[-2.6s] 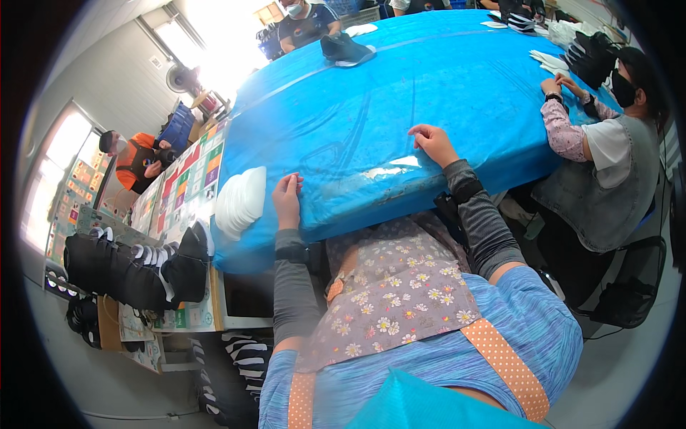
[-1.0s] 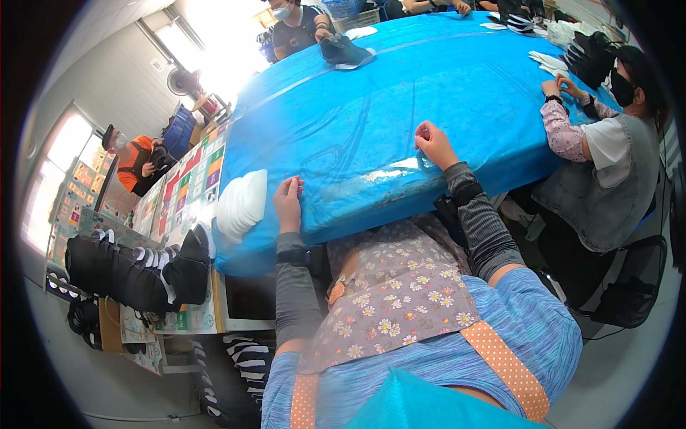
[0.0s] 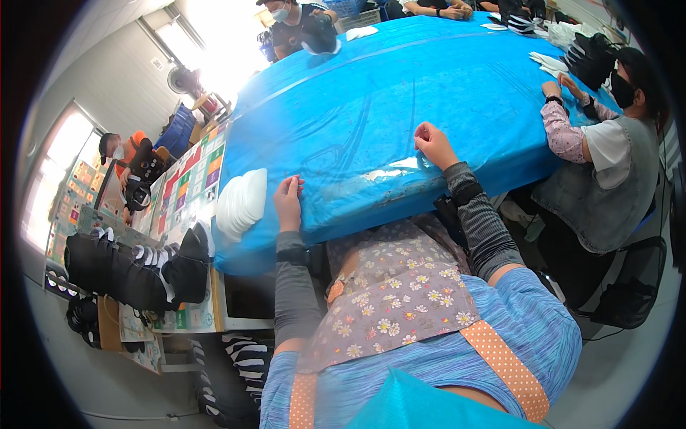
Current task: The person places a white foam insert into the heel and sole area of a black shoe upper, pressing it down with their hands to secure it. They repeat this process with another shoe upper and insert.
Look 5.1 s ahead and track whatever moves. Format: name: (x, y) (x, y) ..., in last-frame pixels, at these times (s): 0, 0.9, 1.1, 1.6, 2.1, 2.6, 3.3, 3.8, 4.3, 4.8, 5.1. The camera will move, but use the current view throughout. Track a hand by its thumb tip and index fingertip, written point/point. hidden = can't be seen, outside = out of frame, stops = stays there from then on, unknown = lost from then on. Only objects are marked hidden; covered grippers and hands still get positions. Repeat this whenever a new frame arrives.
left hand: (294, 178)/(299, 176) (299, 180)/(304, 178) (298, 179)/(304, 177) (301, 179)/(306, 177) (304, 186)/(308, 184) (333, 309)/(328, 297) (325, 321)/(320, 317) (325, 323)/(321, 321) (327, 327)/(324, 327) (324, 329)/(322, 330) (322, 330)/(321, 331)

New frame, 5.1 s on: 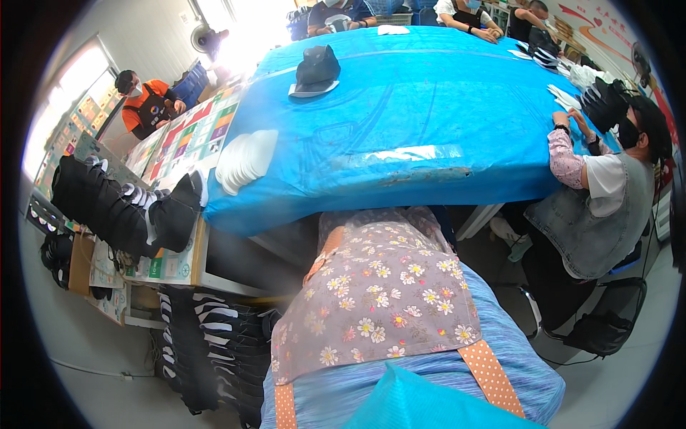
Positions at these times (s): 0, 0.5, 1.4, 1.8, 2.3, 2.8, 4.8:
black shoe upper with white edging: (316, 72) (316, 72) (318, 70) (318, 68) (316, 69) (377, 124) (363, 137)
left hand: (295, 307)/(294, 309) (278, 313)/(276, 312) (320, 105)/(315, 102) (326, 102)/(324, 99) (324, 88)/(324, 93) (355, 194)/(367, 183) (244, 156)/(241, 149)
right hand: (476, 291)/(474, 293) (470, 289)/(468, 291) (461, 299)/(460, 301) (443, 306)/(444, 308) (445, 288)/(448, 284) (405, 184)/(392, 186) (413, 129)/(412, 106)

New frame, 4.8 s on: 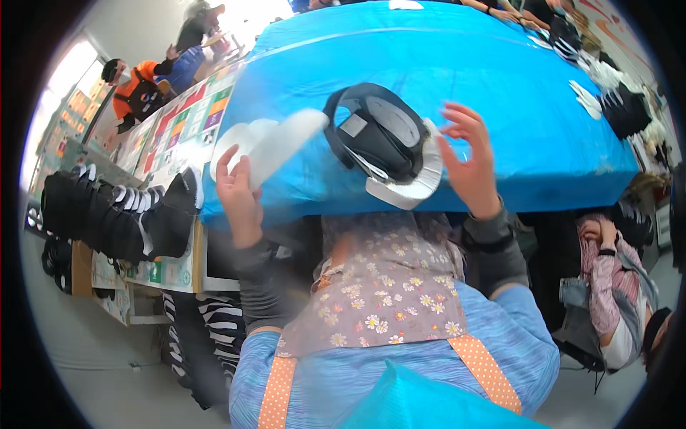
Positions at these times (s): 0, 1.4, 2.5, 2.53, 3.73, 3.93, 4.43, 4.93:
white foam insert: (279, 144) (356, 156) (287, 176) (288, 177) (296, 172) (289, 178) (303, 166) (371, 120)
black shoe upper with white edging: hidden (340, 26) (326, 29) (324, 30) (516, 8) (490, 13) (490, 13) hidden
left hand: (237, 159)/(234, 149) (348, 170)/(349, 140) (274, 160)/(275, 152) (274, 160)/(276, 152) (273, 158)/(279, 153) (271, 159)/(277, 154) (253, 144)/(259, 124) (351, 120)/(339, 96)
right hand: (441, 138)/(443, 112) (339, 189)/(373, 171) (365, 64)/(362, 60) (364, 64)/(360, 60) (478, 7)/(484, 5) (467, 33)/(467, 30) (419, 119)/(414, 116) (392, 144)/(392, 146)

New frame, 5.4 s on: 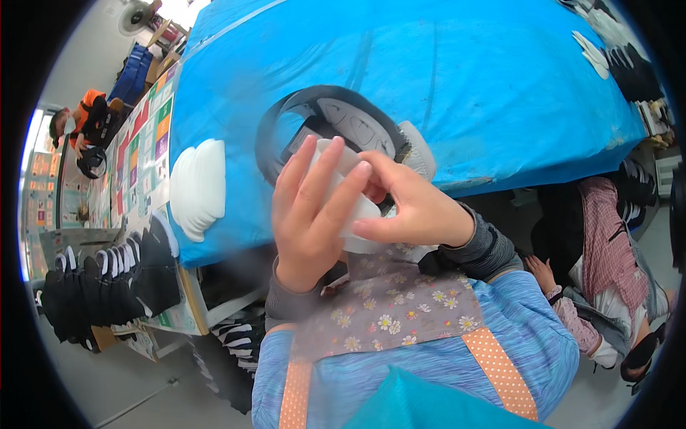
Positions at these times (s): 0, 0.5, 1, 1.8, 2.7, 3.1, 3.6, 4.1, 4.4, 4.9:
black shoe upper with white edging: (341, 134) (335, 170) (337, 169) (338, 167) (330, 175) (331, 173) (331, 171) (333, 169) (345, 159) (351, 154)
white foam insert: (341, 177) (318, 69) (290, 129) (281, 128) (280, 125) (283, 119) (287, 114) (286, 116) (298, 111) (301, 114)
left hand: (349, 197)/(359, 160) (249, 118)/(252, 86) (263, 126)/(276, 99) (269, 127)/(283, 98) (288, 111)/(277, 104) (288, 106)/(273, 104) (304, 101)/(294, 92) (295, 100)/(283, 98) (285, 87)/(299, 86) (270, 111)/(297, 90)
right hand: (350, 233)/(354, 173) (351, 159)/(392, 89) (307, 180)/(344, 138) (303, 174)/(336, 133) (299, 172)/(328, 121) (299, 167)/(332, 116) (297, 161)/(335, 113) (300, 182)/(321, 149) (306, 174)/(301, 161) (300, 177)/(296, 162)

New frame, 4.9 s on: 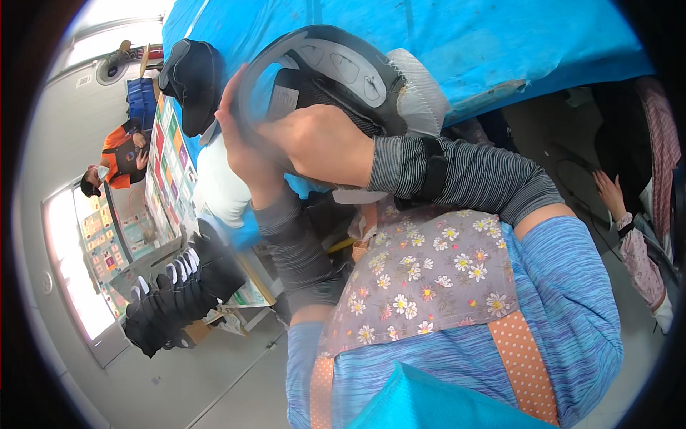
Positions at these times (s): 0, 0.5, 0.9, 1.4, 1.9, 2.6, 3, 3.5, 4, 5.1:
black shoe upper with white edging: (330, 102) (330, 96) (332, 129) (322, 130) (318, 131) (318, 136) (319, 138) (322, 131) (314, 161) (302, 183)
white foam insert: (251, 91) (246, 89) (247, 88) (249, 70) (247, 77) (246, 85) (249, 84) (253, 78) (258, 115) (257, 146)
black shoe upper with white edging: (194, 86) (194, 86) (194, 86) (194, 86) (194, 86) (194, 86) (194, 86) (194, 86) (194, 86) outside
left hand: (210, 113)/(239, 69) (214, 110)/(237, 68) (255, 114)/(236, 104) (229, 102)/(225, 103) (240, 96)/(231, 105) (241, 106)/(235, 119) (241, 117)/(235, 123) (242, 117)/(235, 115) (254, 141)/(244, 150) (255, 179)/(245, 190)
right hand: (284, 149)/(272, 136) (290, 153)/(276, 140) (278, 71)/(270, 62) (290, 53)/(285, 50) (271, 57)/(270, 48) (265, 64)/(269, 54) (283, 60)/(291, 43) (308, 48)/(321, 32) (285, 87)/(307, 51) unknown

